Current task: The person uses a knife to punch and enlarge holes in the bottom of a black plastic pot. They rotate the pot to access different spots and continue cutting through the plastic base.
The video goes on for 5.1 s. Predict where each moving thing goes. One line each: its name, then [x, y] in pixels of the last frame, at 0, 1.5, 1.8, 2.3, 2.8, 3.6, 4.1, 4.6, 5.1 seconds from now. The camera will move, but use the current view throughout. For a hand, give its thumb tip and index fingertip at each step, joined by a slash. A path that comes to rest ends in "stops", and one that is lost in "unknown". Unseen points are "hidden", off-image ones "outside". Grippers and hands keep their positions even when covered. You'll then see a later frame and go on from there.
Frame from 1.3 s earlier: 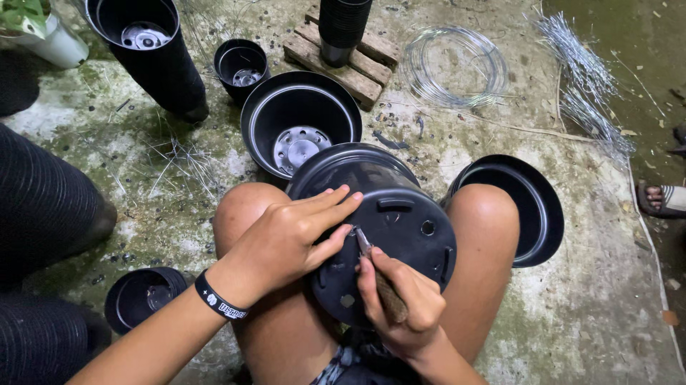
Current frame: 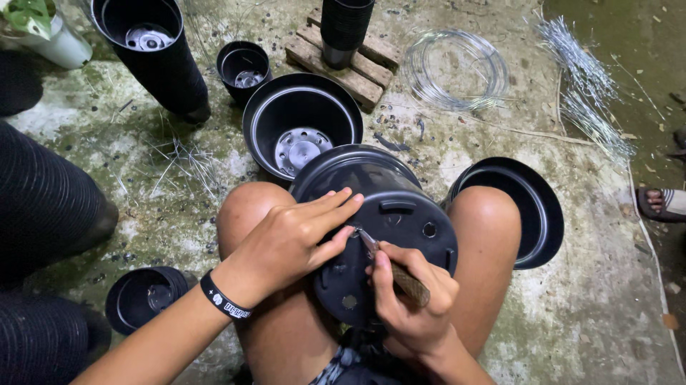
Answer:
wooden-handled knife: [390, 266] [391, 258] [388, 257] [396, 260] [392, 250] [400, 243] [463, 244] [444, 244] [418, 239]
left hand: [349, 235]/[356, 198] [347, 234]/[354, 198] [346, 235]/[353, 199] [345, 234]/[351, 198] [344, 233]/[351, 198] [345, 234]/[351, 197] [350, 228]/[349, 222] [356, 236]/[358, 224] [352, 228]/[355, 213]
right hand: [380, 254]/[381, 246] [383, 244]/[382, 240] [380, 247]/[380, 243] [384, 245]/[383, 243] [379, 243]/[380, 238] [389, 241]/[389, 234] [459, 234]/[454, 233] [438, 238]/[433, 233] [408, 241]/[403, 231]

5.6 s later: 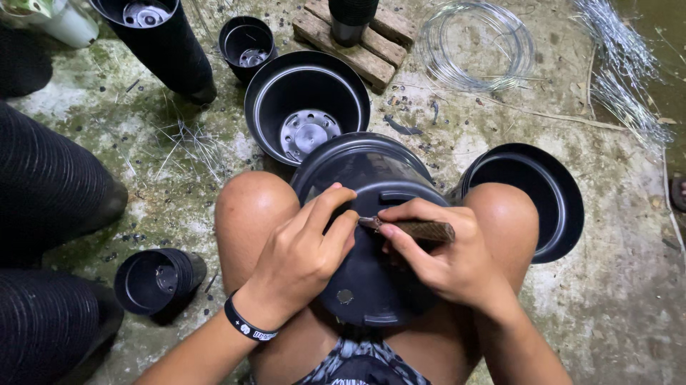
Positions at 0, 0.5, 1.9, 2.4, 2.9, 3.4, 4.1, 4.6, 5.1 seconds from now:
black plastic pot: [373, 228] [371, 228] [377, 226] [374, 229] [368, 237] [386, 212] [398, 203] [382, 216] [369, 211]
wooden-handled knife: [405, 228] [406, 230] [435, 222] [451, 247] [516, 273] [544, 261] [510, 160] [461, 121] [517, 170]
left hand: [349, 228]/[350, 212] [353, 224]/[349, 214] [349, 226]/[341, 197] [348, 237]/[349, 188] [400, 217]/[421, 186] [386, 159]/[398, 132] [342, 247]/[320, 199] [360, 322]/[333, 276] [368, 295]/[368, 266]
right hand: [389, 230]/[385, 220] [389, 230]/[386, 217] [424, 220]/[422, 214] [457, 250]/[448, 226] [533, 301]/[523, 258] [553, 295]/[561, 252] [524, 182]/[517, 139] [469, 128]/[446, 99] [544, 178]/[520, 151]

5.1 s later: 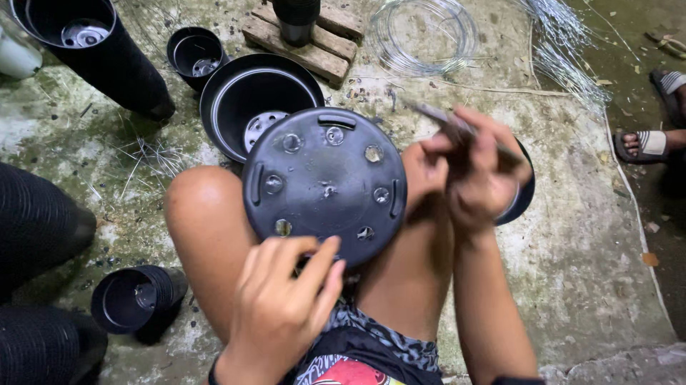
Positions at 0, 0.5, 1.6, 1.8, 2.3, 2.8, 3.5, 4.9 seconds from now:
wooden-handled knife: [461, 130] [442, 259] [411, 263] [405, 264] [413, 272] [403, 280] [406, 282] [403, 289]
left hand: [335, 271]/[330, 244] [363, 242]/[362, 234] [362, 243]/[361, 235] [364, 245]/[364, 235] [362, 249]/[359, 242] [360, 245]/[360, 236] [356, 250]/[355, 246] [356, 246]/[359, 239]
right hand: [485, 134]/[462, 112] [454, 258]/[436, 243] [409, 249]/[400, 240] [403, 251]/[395, 242] [411, 257]/[406, 250] [398, 266]/[400, 265] [389, 285]/[405, 258] [396, 283]/[409, 274]

